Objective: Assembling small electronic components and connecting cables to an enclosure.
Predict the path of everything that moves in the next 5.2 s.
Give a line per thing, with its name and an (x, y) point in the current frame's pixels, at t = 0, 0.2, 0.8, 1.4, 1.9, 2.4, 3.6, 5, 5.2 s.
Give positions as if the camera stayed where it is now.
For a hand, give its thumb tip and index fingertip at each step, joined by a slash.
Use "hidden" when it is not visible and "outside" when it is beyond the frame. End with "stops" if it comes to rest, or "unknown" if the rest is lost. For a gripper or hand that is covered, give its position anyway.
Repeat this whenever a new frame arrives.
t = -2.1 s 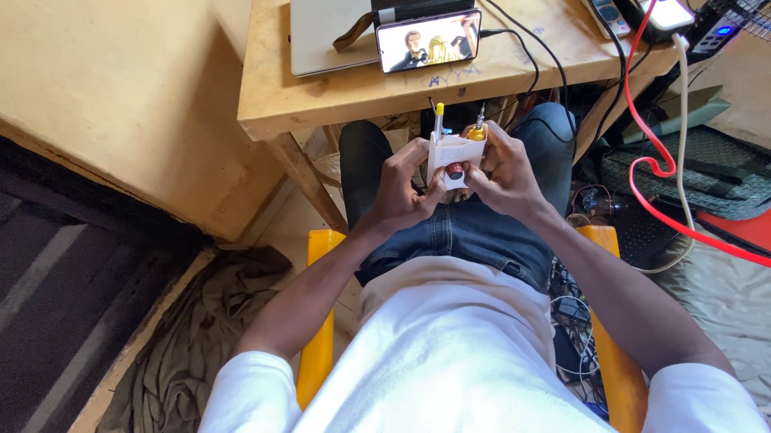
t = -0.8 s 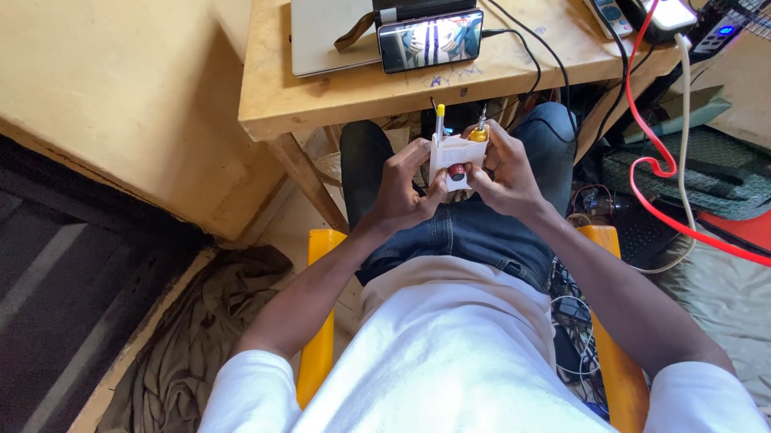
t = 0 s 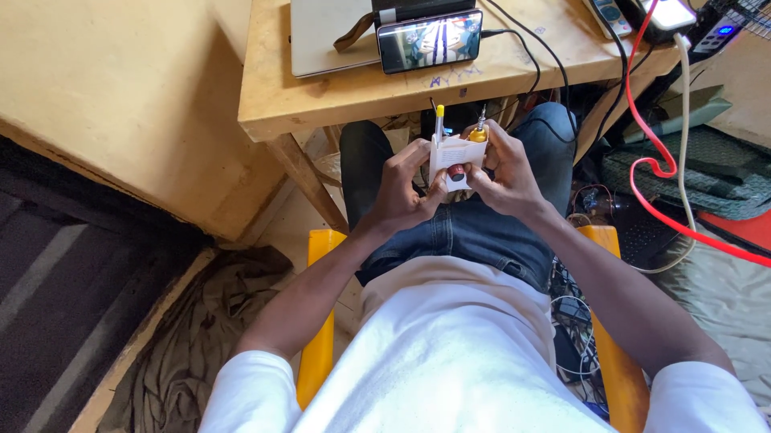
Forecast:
small white holder with screwdrivers and a pen: (457, 158) (457, 158) (458, 158) (457, 157) (458, 159) (459, 160) (455, 158) (455, 150) (453, 140)
left hand: (445, 171)/(451, 158) (444, 169)/(452, 158) (446, 171)/(453, 158) (444, 170)/(450, 160) (446, 171)/(452, 159) (447, 170)/(453, 159) (443, 171)/(447, 158) (441, 155)/(453, 131) (437, 151)/(442, 124)
right hand: (465, 166)/(462, 142) (465, 166)/(461, 143) (465, 164)/(463, 141) (464, 165)/(462, 143) (463, 164)/(458, 145) (462, 164)/(456, 146) (460, 161)/(459, 148) (465, 154)/(465, 124) (460, 148)/(464, 114)

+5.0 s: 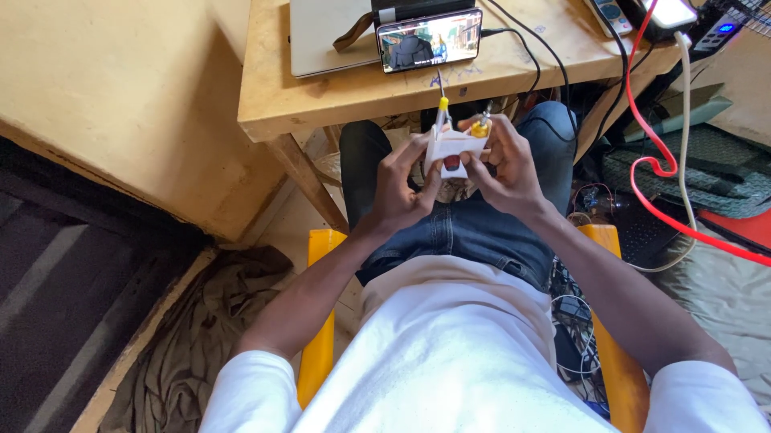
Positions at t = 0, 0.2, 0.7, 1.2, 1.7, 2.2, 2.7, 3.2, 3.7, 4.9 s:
small white holder with screwdrivers and a pen: (454, 149) (452, 139) (447, 132) stops
left hand: (440, 155)/(451, 130) (436, 150)/(441, 124) (433, 142)/(433, 113) (433, 142)/(432, 113) (433, 143)/(434, 114) (433, 142)/(433, 114) (432, 142)/(431, 112) (431, 140)/(430, 110) (439, 145)/(435, 111) (433, 149)/(434, 125)
right hand: (464, 154)/(464, 124) (458, 147)/(463, 113) (461, 144)/(460, 114) (463, 144)/(462, 114) (462, 143)/(461, 114) (461, 143)/(460, 111) (459, 145)/(459, 109) (459, 143)/(459, 108) (464, 142)/(461, 119) (464, 143)/(462, 116)

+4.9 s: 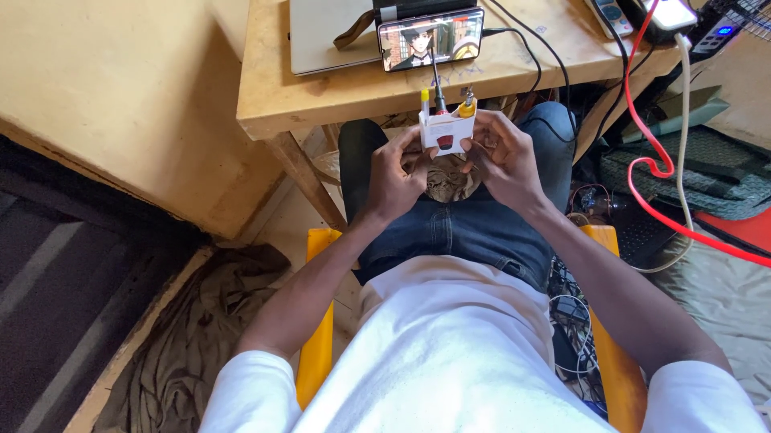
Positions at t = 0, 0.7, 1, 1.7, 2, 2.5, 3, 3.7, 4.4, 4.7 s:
small white holder with screwdrivers and a pen: (447, 131) (443, 140) (447, 147) (447, 152) (446, 155) (448, 157) (448, 156) (451, 150) stops
left hand: (434, 148)/(435, 125) (433, 147)/(433, 133) (431, 146)/(436, 122) (447, 161)/(437, 151) (445, 159)/(437, 146) (439, 155)/(438, 141) (441, 158)/(440, 146) (439, 153)/(443, 136) (447, 155)/(445, 143) (445, 157)/(436, 154)
right hand: (464, 142)/(463, 116) (462, 151)/(460, 127) (452, 158)/(460, 134) (459, 151)/(458, 131) (457, 152)/(456, 136) (455, 167)/(463, 147) (455, 162)/(461, 144) (448, 166)/(463, 147) (466, 151)/(472, 131) (465, 152)/(467, 136)

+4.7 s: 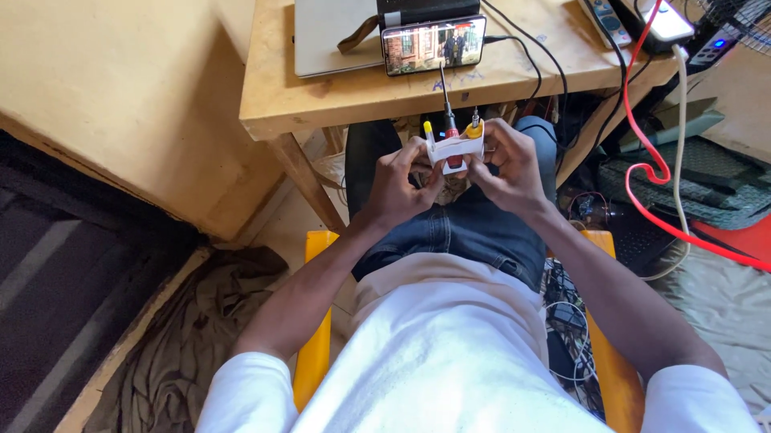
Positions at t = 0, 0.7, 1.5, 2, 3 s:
small white holder with screwdrivers and a pen: (455, 150) (456, 153) (458, 157) (454, 159) (441, 168)
left hand: (447, 161)/(438, 158) (446, 163)/(441, 160) (447, 164)/(450, 148) (453, 171)/(454, 142) (463, 179)/(449, 161)
right hand: (466, 157)/(468, 141) (474, 161)/(479, 146) (466, 169)/(465, 147) (465, 162)/(469, 147) (452, 164)/(458, 164)

